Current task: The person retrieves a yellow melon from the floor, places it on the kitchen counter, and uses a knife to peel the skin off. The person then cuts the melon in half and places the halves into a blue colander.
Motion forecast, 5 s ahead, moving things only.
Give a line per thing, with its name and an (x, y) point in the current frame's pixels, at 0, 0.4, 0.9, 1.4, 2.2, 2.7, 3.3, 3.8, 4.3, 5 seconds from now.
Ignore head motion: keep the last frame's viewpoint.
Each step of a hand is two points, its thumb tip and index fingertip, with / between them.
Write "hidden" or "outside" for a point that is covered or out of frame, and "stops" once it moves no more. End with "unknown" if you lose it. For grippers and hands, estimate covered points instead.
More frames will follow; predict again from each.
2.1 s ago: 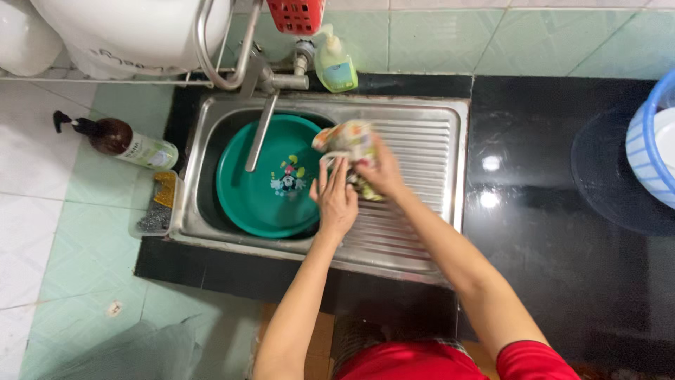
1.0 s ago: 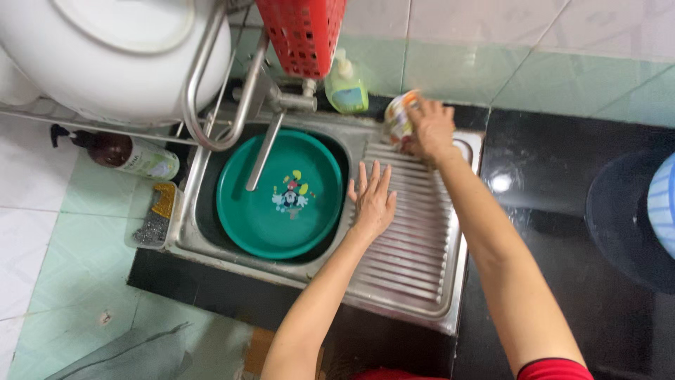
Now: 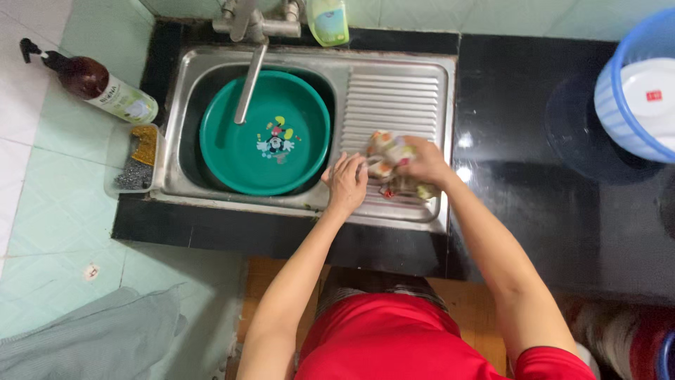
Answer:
floral dish cloth: (392, 164) (513, 220) (465, 216) (314, 222) (131, 230) (94, 217) (118, 215) stops
left hand: (365, 170)/(363, 159) (417, 207)/(417, 181) (417, 288)/(416, 236) (327, 267)/(297, 215) (193, 230)/(138, 219) (169, 237)/(123, 209) (252, 157)/(254, 171) (267, 127)/(281, 125) (290, 127)/(282, 117) (260, 155)/(248, 130)
right hand: (395, 171)/(399, 139) (540, 216)/(556, 190) (449, 234)/(497, 217) (334, 243)/(339, 198) (173, 217)/(151, 208) (168, 228)/(129, 209) (272, 131)/(273, 133) (261, 129)/(272, 134) (270, 142)/(261, 89) (249, 150)/(279, 99)

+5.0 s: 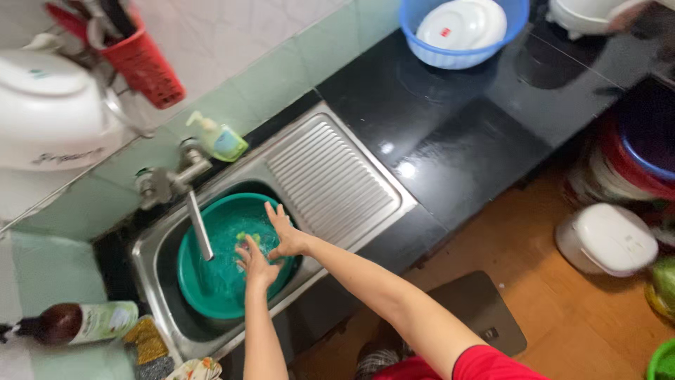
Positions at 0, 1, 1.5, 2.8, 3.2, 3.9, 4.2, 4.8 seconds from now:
blue fine-mesh colander: (649, 132) (649, 132) (649, 132) (649, 132) (674, 181) outside outside (663, 218)
left hand: (277, 254)/(257, 241) (415, 192)/(390, 159) (572, 219)/(571, 166) outside outside outside outside (649, 240)/(670, 228)
right hand: (268, 254)/(266, 203) (429, 211)/(454, 149) (578, 231)/(635, 194) outside outside outside outside outside/(659, 280)

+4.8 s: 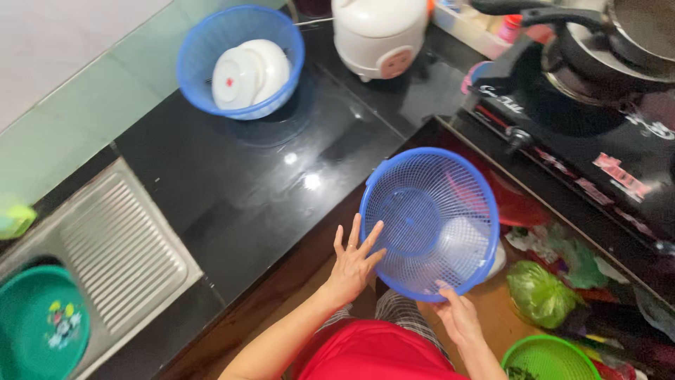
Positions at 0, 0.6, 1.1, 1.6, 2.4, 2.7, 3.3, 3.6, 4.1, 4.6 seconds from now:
blue fine-mesh colander: (430, 224) (246, 182) (152, 202) (122, 193) (122, 193) (122, 193) hidden hidden hidden hidden
left hand: (369, 266)/(382, 252) (247, 262)/(254, 237) (181, 268)/(186, 246) (189, 259)/(188, 232) (296, 250)/(282, 209) (411, 317)/(428, 269) outside outside outside outside
right hand: (444, 289)/(437, 282) (321, 217)/(320, 212) (234, 207)/(239, 213) (222, 238)/(215, 203) (293, 280)/(309, 248) (401, 340)/(454, 339) outside outside outside outside

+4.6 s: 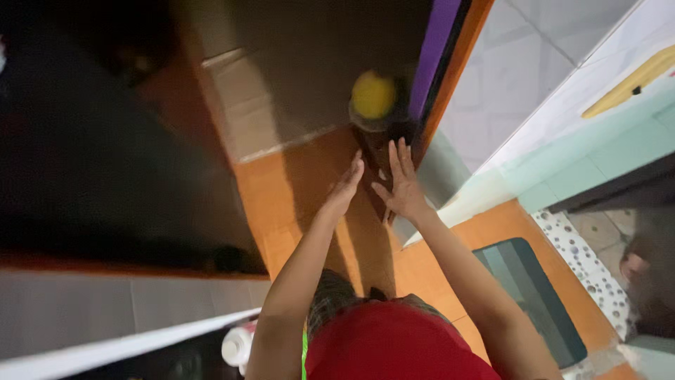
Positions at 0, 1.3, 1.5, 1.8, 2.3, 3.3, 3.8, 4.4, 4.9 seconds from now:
round yellow melon: (372, 95) (372, 95) (372, 95) (406, 124) (415, 143) outside outside outside hidden
left hand: (362, 163)/(356, 153) (406, 116)/(418, 123) (406, 119)/(408, 118) (408, 128)/(401, 129) (416, 142)/(416, 157) (498, 344)/(518, 314) outside outside outside
right hand: (374, 185)/(391, 142) (425, 158)/(442, 156) (438, 160)/(448, 161) (454, 165)/(448, 166) (456, 174)/(441, 171) outside outside outside outside

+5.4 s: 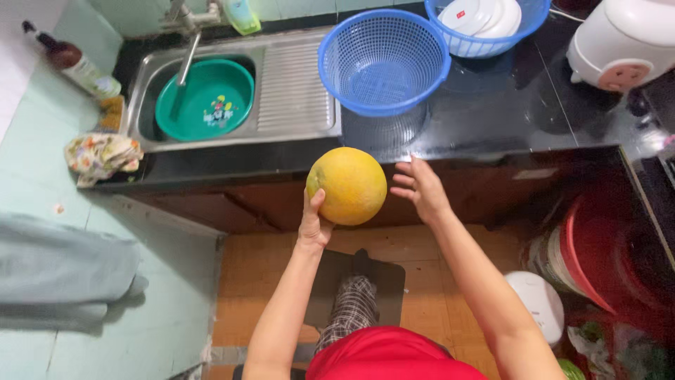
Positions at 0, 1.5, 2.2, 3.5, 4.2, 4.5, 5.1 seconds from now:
round yellow melon: (346, 186) (397, 100) (407, 79) stops
left hand: (322, 195)/(320, 175) (392, 100)/(381, 85) (473, 63)/(474, 19) outside outside outside outside
right hand: (418, 162)/(411, 157) (417, 96)/(422, 92) (475, 67)/(487, 41) outside outside outside outside

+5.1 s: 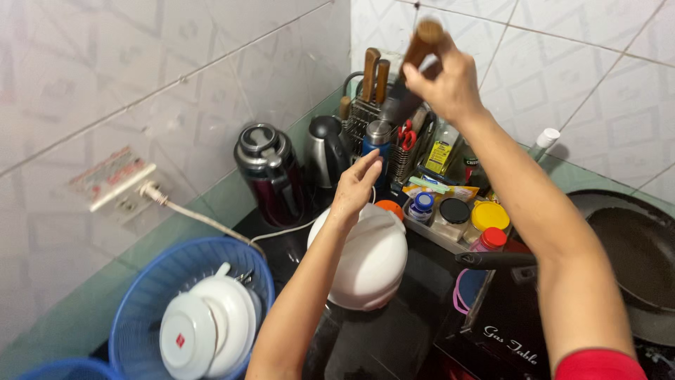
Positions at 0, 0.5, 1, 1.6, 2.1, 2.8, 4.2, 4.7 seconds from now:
cleaver with wooden handle: (409, 84) (339, 233) (236, 311) outside outside outside outside outside
left hand: (380, 164)/(379, 149) (332, 209)/(349, 210) (266, 305)/(265, 300) outside outside outside outside outside
right hand: (407, 67)/(415, 43) (375, 270)/(359, 269) (323, 365)/(298, 369) outside outside outside outside outside

